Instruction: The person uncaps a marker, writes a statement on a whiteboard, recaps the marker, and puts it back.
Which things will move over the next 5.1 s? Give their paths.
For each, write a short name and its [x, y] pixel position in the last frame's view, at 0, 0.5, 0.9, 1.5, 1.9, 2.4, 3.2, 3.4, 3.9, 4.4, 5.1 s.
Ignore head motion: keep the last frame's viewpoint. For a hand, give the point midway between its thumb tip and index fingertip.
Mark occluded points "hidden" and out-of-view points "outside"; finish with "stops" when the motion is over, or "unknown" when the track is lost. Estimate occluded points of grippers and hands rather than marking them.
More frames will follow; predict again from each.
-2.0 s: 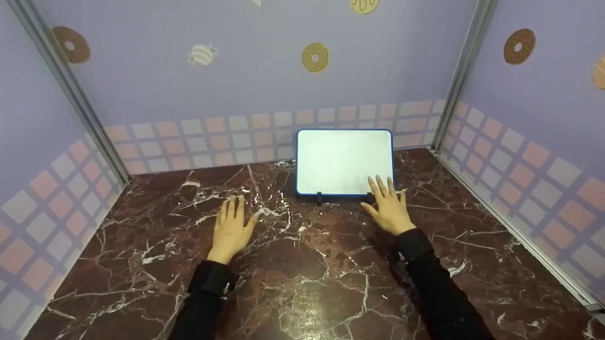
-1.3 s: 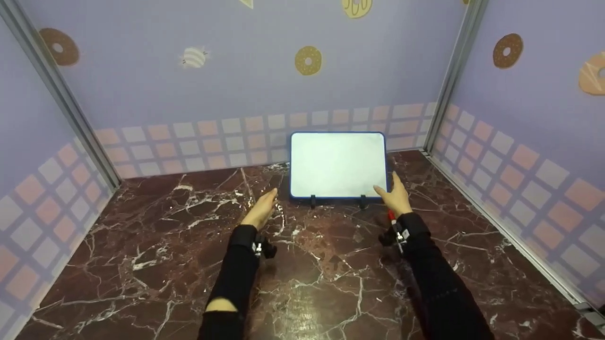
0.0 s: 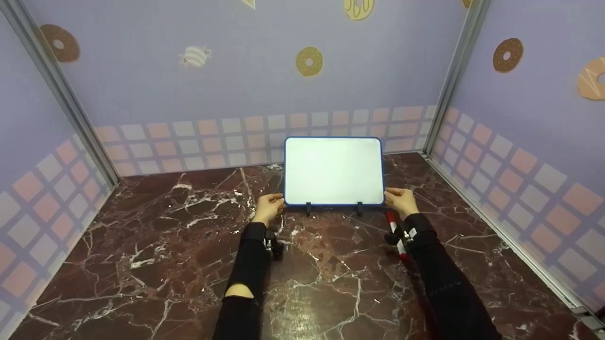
blue-framed whiteboard on stand: [334, 171] [328, 179] [321, 186] [304, 202] [297, 211] stops
white marker with red end: [398, 238] [398, 238] [398, 238] [398, 238] [398, 238] [398, 238] [398, 238] [398, 238] [398, 238] [396, 242] [359, 207]
red marker cap: [389, 216] [389, 216] [389, 216] [389, 216] [389, 216] [389, 216] [389, 216] [389, 216] [389, 216] [389, 216] [345, 190]
left hand: [282, 193] [275, 203] [266, 214] [246, 234] [236, 248] [234, 248] [202, 210] [203, 213] [202, 215] unknown
right hand: [382, 187] [377, 199] [372, 206] [360, 219] [355, 227] [355, 226] [362, 192] [366, 195] [389, 218] [389, 225] [360, 206]

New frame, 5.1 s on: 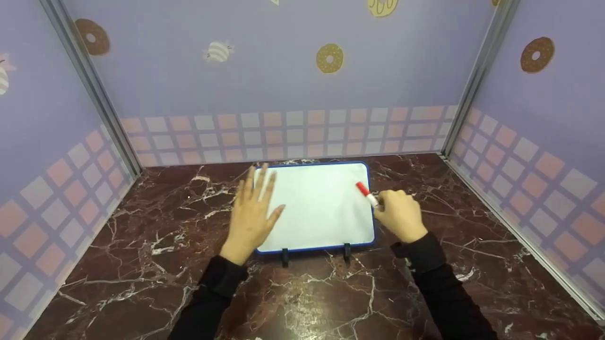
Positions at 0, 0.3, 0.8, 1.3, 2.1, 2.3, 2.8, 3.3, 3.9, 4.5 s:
white marker with red end: [377, 204] [348, 220] [332, 229] [335, 221] [339, 217] [339, 217] [339, 217] [336, 219] [321, 232] [318, 223]
red marker cap: [362, 188] [330, 209] [314, 228] [301, 219] [221, 219] hidden hidden hidden [223, 248] [223, 248]
left hand: [276, 185] [306, 210] [309, 226] [297, 217] [214, 215] [211, 223] [215, 238] [250, 211] [314, 230] [306, 221]
right hand: [376, 205] [348, 219] [332, 226] [336, 219] [340, 215] [340, 215] [339, 216] [338, 216] [322, 227] [319, 212]

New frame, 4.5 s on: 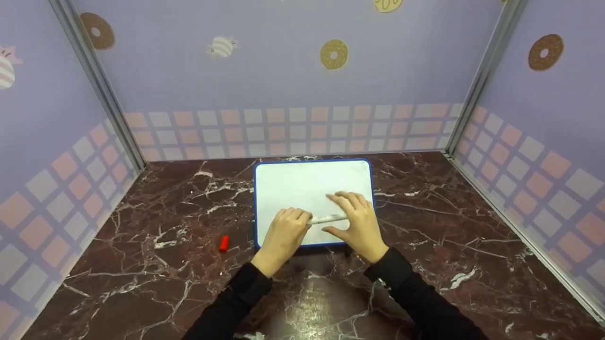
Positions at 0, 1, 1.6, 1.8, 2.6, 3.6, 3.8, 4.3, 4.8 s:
white marker with red end: [320, 220] [332, 214] [321, 207] [310, 206] [293, 204] [291, 208] [291, 208] [293, 205] [296, 206]
left hand: [308, 217] [307, 208] [246, 184] [250, 192] [252, 197] stops
right hand: [321, 209] [324, 208] [310, 198] [297, 197] [277, 197] [277, 205] [278, 205] [279, 200] [283, 200]

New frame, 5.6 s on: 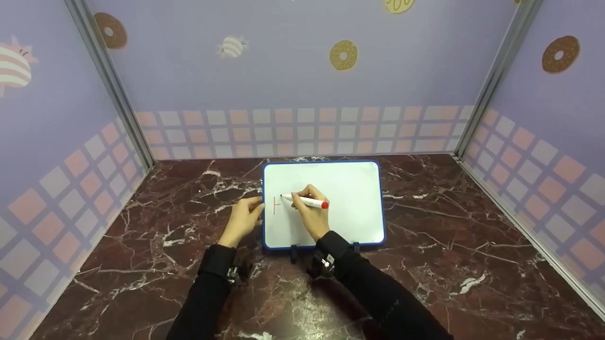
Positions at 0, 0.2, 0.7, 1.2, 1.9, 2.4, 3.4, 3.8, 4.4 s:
white marker with red end: [305, 200] [306, 200] [306, 210] [312, 208] [315, 207] [310, 207] [319, 206] [319, 199] [317, 198]
right hand: [292, 194] [291, 194] [293, 205] [299, 203] [303, 202] [297, 201] [307, 200] [307, 193] [306, 191]

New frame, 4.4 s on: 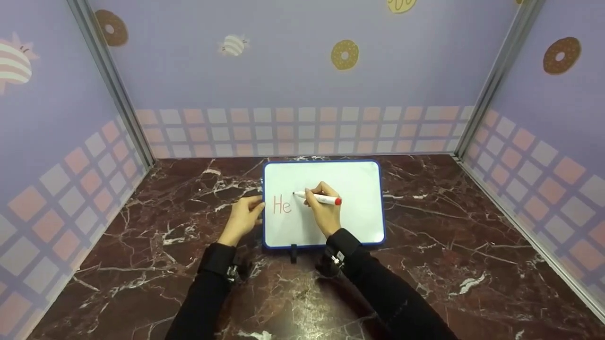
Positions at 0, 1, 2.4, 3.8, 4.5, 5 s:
white marker with red end: [318, 197] [319, 204] [326, 198] [328, 208] [333, 204] [334, 203]
right hand: [306, 191] [306, 199] [315, 190] [316, 203] [322, 197] [324, 197]

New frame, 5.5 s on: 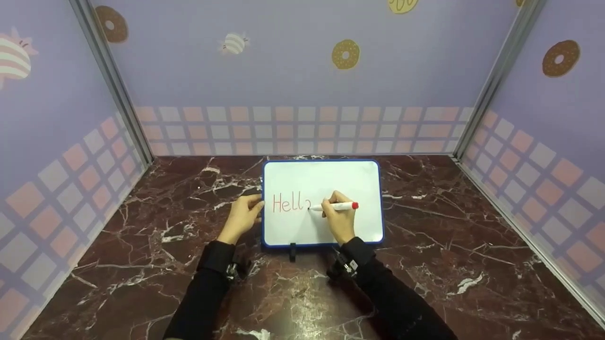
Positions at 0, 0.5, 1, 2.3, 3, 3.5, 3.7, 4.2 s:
white marker with red end: [334, 207] [330, 201] [345, 198] [352, 204] [354, 202] [358, 204] stops
right hand: [324, 201] [320, 195] [335, 192] [342, 199] [343, 196] [346, 199] [347, 196] [347, 193]

